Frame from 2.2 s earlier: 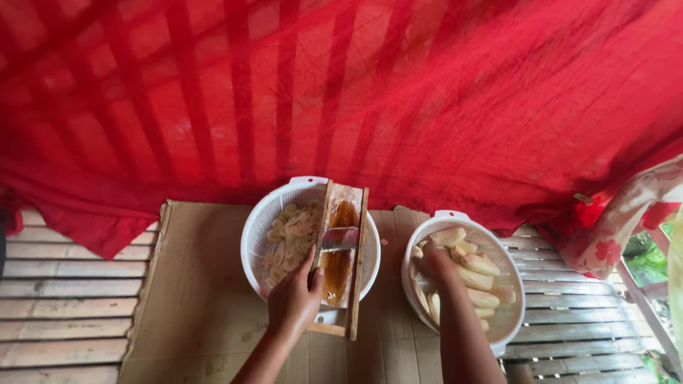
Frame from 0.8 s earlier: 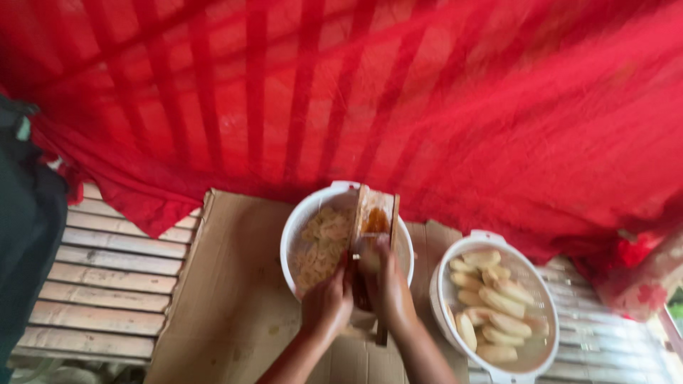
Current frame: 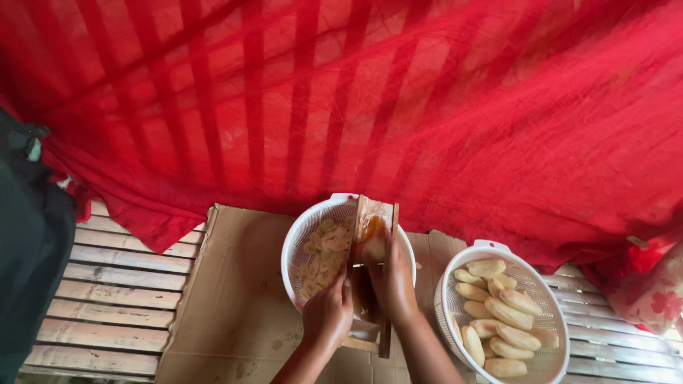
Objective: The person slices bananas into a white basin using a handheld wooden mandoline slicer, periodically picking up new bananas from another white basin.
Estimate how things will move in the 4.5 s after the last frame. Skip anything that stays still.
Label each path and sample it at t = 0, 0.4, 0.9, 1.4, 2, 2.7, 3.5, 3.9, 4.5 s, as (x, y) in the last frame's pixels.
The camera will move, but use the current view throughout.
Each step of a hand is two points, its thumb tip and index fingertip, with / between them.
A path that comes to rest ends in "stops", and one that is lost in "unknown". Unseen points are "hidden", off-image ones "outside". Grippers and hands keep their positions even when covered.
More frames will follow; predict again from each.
peeled banana: (374, 247) (374, 218) (378, 234) (368, 255) (378, 240) (373, 224) (368, 294) (378, 241) (375, 246)
right hand: (368, 254)/(381, 230) (371, 231)/(377, 208) (372, 241)/(385, 220) (361, 264)/(377, 240) (375, 249)/(386, 226) (366, 234)/(377, 212) (365, 300)/(378, 272) (374, 249)/(389, 224) (369, 256)/(381, 232)

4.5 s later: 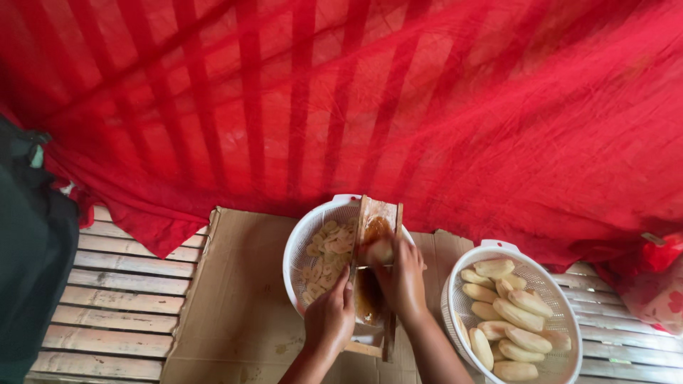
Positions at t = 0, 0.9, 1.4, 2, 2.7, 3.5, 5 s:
peeled banana: (379, 251) (382, 240) (374, 271) (381, 241) (383, 225) (370, 292) (380, 252)
left hand: (349, 285)/(346, 264) (351, 287)/(347, 267) (351, 287)/(347, 268) (349, 287)/(346, 268) (352, 287)/(348, 268) (351, 283)/(348, 264) (375, 286)/(373, 261)
right hand: (373, 260)/(385, 236) (376, 249)/(389, 226) (371, 278)/(382, 251) (379, 251)/(389, 224) (377, 233)/(389, 210) (364, 306)/(377, 275) (373, 264)/(385, 235)

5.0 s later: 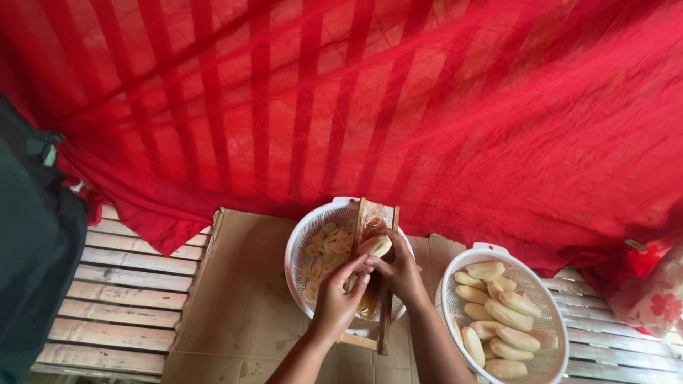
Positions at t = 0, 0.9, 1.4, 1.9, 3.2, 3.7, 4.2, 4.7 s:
peeled banana: (375, 246) (368, 248) (367, 296) (366, 283) (368, 271) (362, 288) (363, 287) (370, 253)
left hand: (369, 278)/(368, 254) (349, 288)/(343, 261) stops
right hand: (368, 258)/(380, 231) (367, 261)/(376, 233) (362, 312)/(374, 279) (370, 292)/(375, 258) (374, 281)/(376, 252) (363, 290)/(367, 269) (367, 300)/(370, 271) (371, 263)/(376, 239)

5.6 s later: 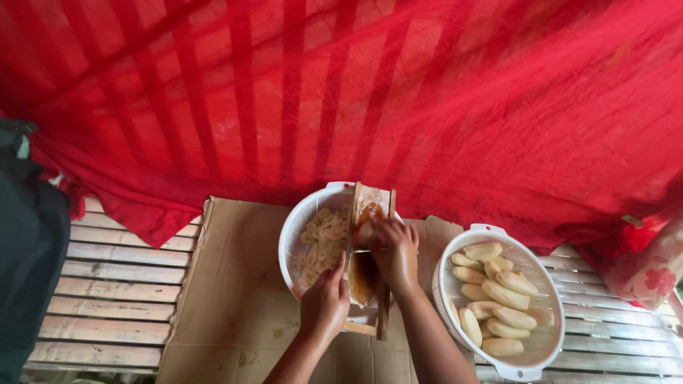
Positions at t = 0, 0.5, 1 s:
peeled banana: (366, 233) (360, 269) (360, 279)
right hand: (371, 241)/(372, 219) (364, 274)/(366, 252) (361, 291)/(365, 269)

